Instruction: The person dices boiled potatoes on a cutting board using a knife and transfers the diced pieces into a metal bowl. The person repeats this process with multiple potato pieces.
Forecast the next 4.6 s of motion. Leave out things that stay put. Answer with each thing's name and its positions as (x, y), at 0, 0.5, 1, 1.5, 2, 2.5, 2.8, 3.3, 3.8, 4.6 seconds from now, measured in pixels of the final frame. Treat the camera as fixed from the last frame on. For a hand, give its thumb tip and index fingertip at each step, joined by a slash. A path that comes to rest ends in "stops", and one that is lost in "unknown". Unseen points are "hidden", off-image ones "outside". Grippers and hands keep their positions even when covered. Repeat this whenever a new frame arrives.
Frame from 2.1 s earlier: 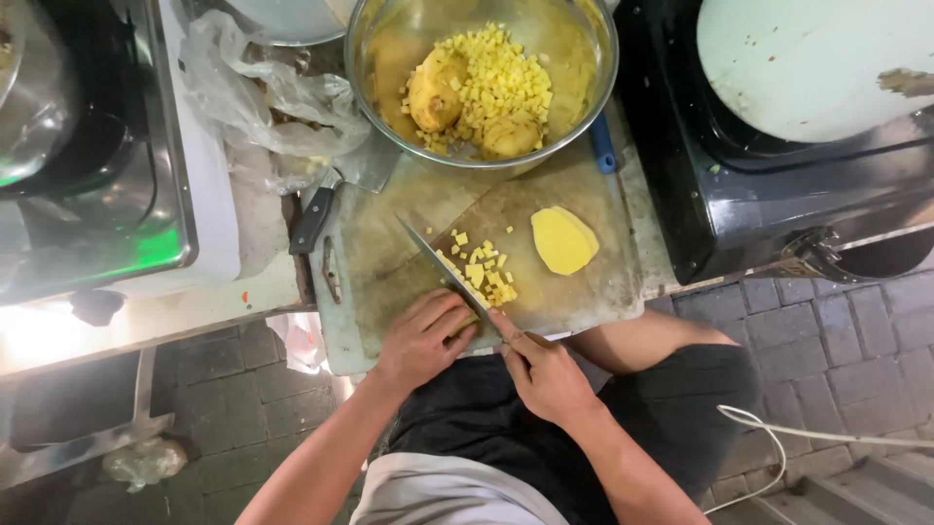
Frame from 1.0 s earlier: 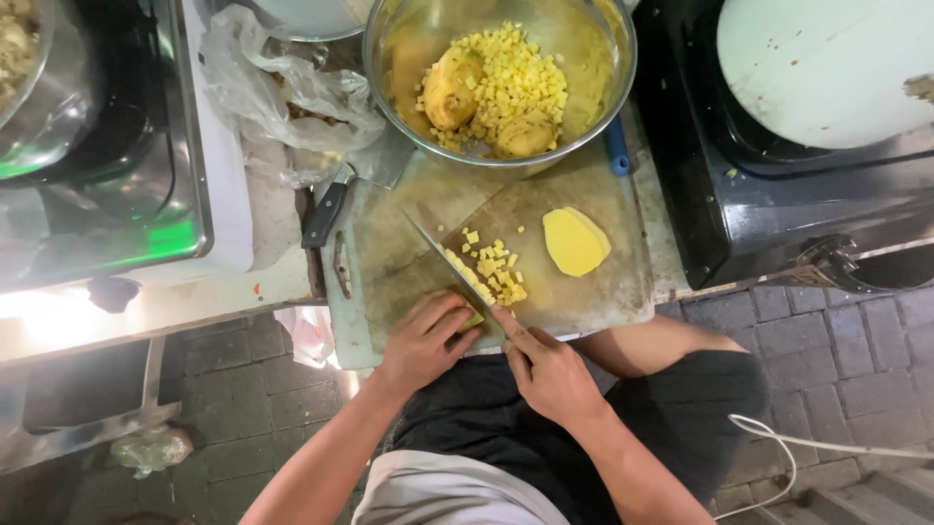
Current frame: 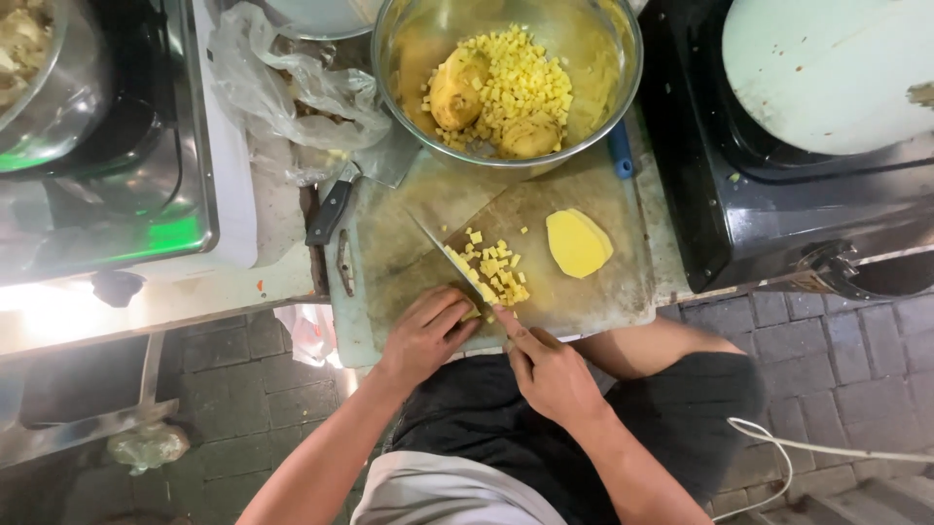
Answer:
kitchen knife with brown handle: (470, 283) (466, 297) (458, 278) (465, 297) (451, 283) (457, 293) (463, 293) (465, 298) (452, 300) (451, 299)
left hand: (484, 315)/(476, 309) (477, 318)/(469, 311) (477, 312)/(469, 308) (472, 321)/(464, 314) (473, 313)/(467, 306) (470, 317)/(464, 311) (469, 321)/(465, 310) (451, 323)/(456, 312) (445, 314)/(451, 309) (442, 315)/(450, 308)
right hand: (513, 346)/(501, 313) (512, 360)/(492, 322) (502, 333)/(485, 299) (513, 365)/(492, 320) (495, 336)/(475, 299) (502, 353)/(482, 317) (495, 350)/(476, 307) (506, 361)/(486, 330) (493, 349)/(471, 313) (496, 353)/(476, 318)

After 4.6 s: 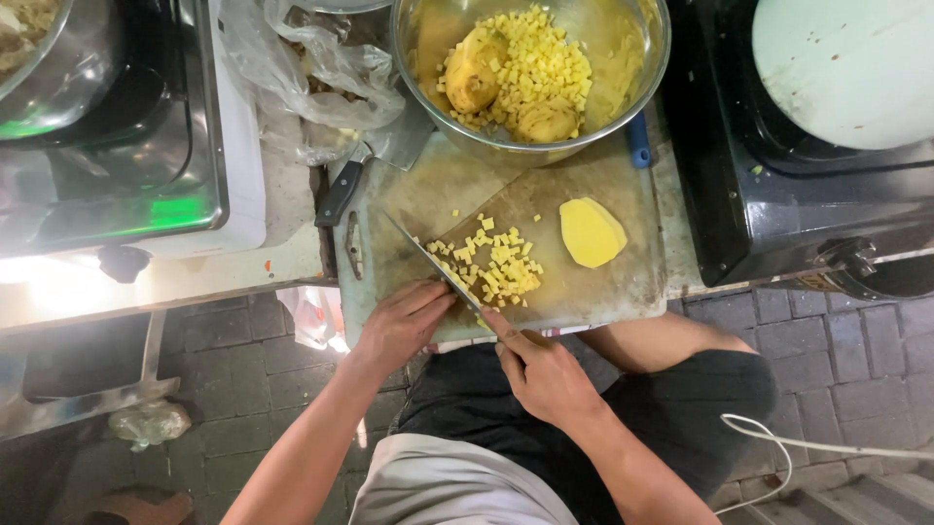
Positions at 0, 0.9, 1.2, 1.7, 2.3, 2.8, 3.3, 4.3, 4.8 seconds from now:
kitchen knife with brown handle: (460, 289) (459, 284) (452, 278) (517, 278) (563, 277) (549, 287) (598, 209) (700, 203) (629, 183)
bunch of diced potato: (492, 265) (493, 266) (493, 266) (489, 274) (526, 259) (498, 265) (578, 183) (501, 266) (501, 266)
left hand: (450, 305)/(458, 298) (459, 303)/(461, 296) (458, 301)/(460, 299) (472, 343)/(416, 244) (534, 293)/(512, 221) (568, 345)/(594, 299) (694, 288)/(760, 284) outside (701, 153)/(706, 148)
right hand: (503, 344)/(484, 308) (501, 339)/(485, 300) (486, 332)/(470, 294) (556, 333)/(549, 292) (591, 339)/(599, 309) (591, 354)/(621, 347) (708, 349)/(769, 378) (759, 300)/(813, 329) (691, 257)/(720, 275)

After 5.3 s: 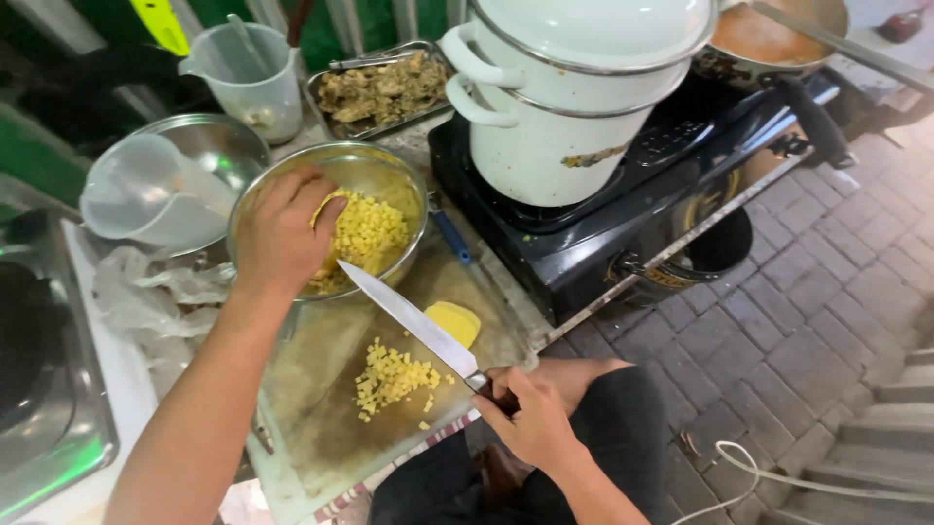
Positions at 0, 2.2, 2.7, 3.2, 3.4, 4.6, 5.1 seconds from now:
kitchen knife with brown handle: (432, 334) (378, 346) (378, 346) (363, 341) (402, 359) (447, 416) (435, 412)
bunch of diced potato: (394, 378) (394, 378) (394, 378) (394, 378) (394, 378) (415, 367) (418, 362)
left hand: (340, 198)/(331, 185) (450, 378)/(365, 339) (372, 394)/(352, 365) (358, 384)/(354, 362) (351, 386)/(352, 365) (428, 373)/(413, 339) (423, 373)/(410, 349)
right hand: (479, 398)/(508, 402) (756, 248)/(775, 238) (457, 396)/(445, 366) (423, 367)/(407, 343) (466, 392)/(446, 358) (470, 460)/(459, 439) (441, 462)/(433, 442)

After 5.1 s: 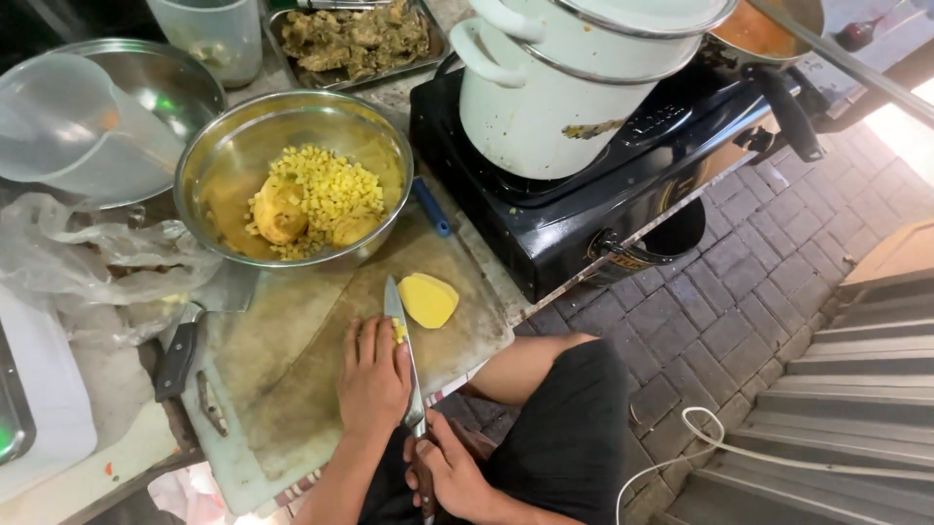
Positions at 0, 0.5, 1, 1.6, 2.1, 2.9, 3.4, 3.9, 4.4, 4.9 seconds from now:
kitchen knife with brown handle: (412, 386) (397, 407) (397, 420) (412, 417) (425, 368) (454, 375) (520, 426) (493, 429) (447, 405) (412, 408)
bunch of diced potato: (395, 335) (386, 333) (384, 339) (398, 355) (407, 306) (324, 179) (326, 196) stops
left hand: (402, 346)/(387, 322) (391, 341)/(382, 319) (387, 348)/(382, 321) (396, 348)/(398, 323) (408, 305)/(407, 274) (336, 143)/(334, 143) (357, 191)/(342, 179) (402, 422)/(362, 313) (422, 375)/(374, 294) (405, 339)/(385, 306)
right hand: (418, 438)/(409, 417) (400, 440)/(398, 442) (394, 461)/(395, 450) (402, 470)/(405, 456) (411, 457)/(421, 410) (498, 454)/(485, 454) (553, 464)/(547, 472) (523, 457)/(518, 468) (472, 428)/(461, 437) (417, 422)/(405, 419)

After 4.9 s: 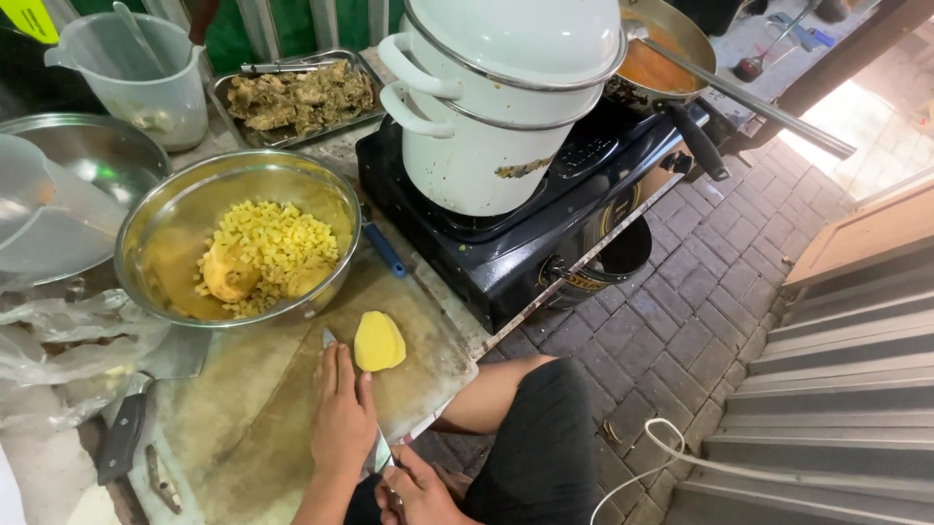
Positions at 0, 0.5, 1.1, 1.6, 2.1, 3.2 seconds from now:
kitchen knife with brown handle: (378, 445) (363, 444) (355, 458) (330, 478) (324, 436) (253, 481)
left hand: (366, 376)/(344, 345) (348, 378)/(336, 353) (344, 396)/(337, 369) (325, 397)/(314, 370) (261, 388)/(236, 362) (273, 219)/(263, 222)
right hand: (384, 458)/(371, 458) (367, 461)/(358, 467) (368, 473)/(365, 473) (343, 490)/(344, 498) (378, 481)/(372, 516) (337, 485)/(330, 473)

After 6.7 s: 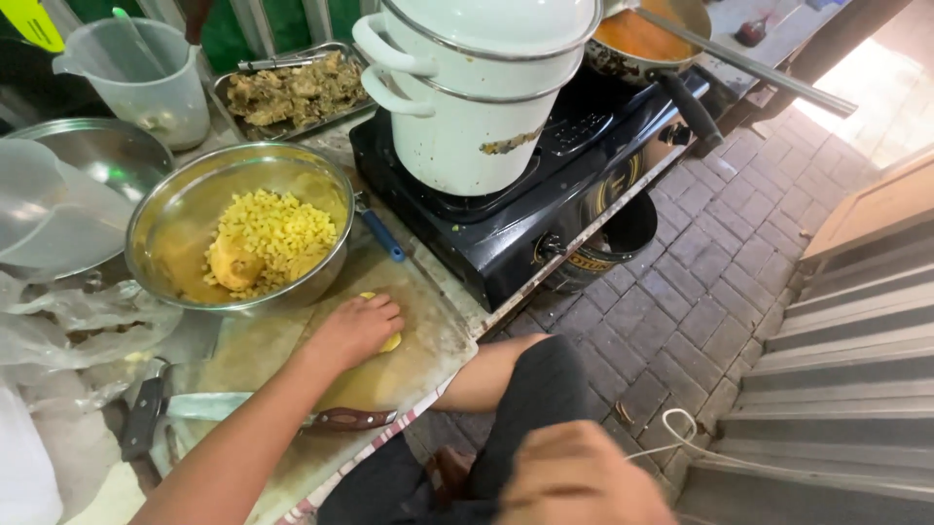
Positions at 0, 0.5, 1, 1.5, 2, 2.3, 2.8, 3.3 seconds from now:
kitchen knife with brown handle: (285, 414) (285, 414) (287, 418) (425, 401) (363, 402) (360, 397) (383, 409) (360, 398)
stack of peeled potato slices: (382, 330) (331, 344) (220, 422) (342, 392) (348, 398) (346, 396) (355, 401) (355, 401)
left hand: (381, 336)/(395, 329) (300, 360)/(341, 321) (205, 436)/(211, 418) (346, 407)/(352, 405) (368, 421)/(349, 393) (370, 410)/(334, 392) (382, 420)/(347, 392) (368, 422)/(353, 400)
right hand: outside (356, 425)/(335, 406) (391, 442)/(374, 413) (491, 448)/(488, 421) (446, 454)/(421, 413) (452, 453)/(427, 416) (464, 465)/(442, 420) (454, 458)/(423, 420)

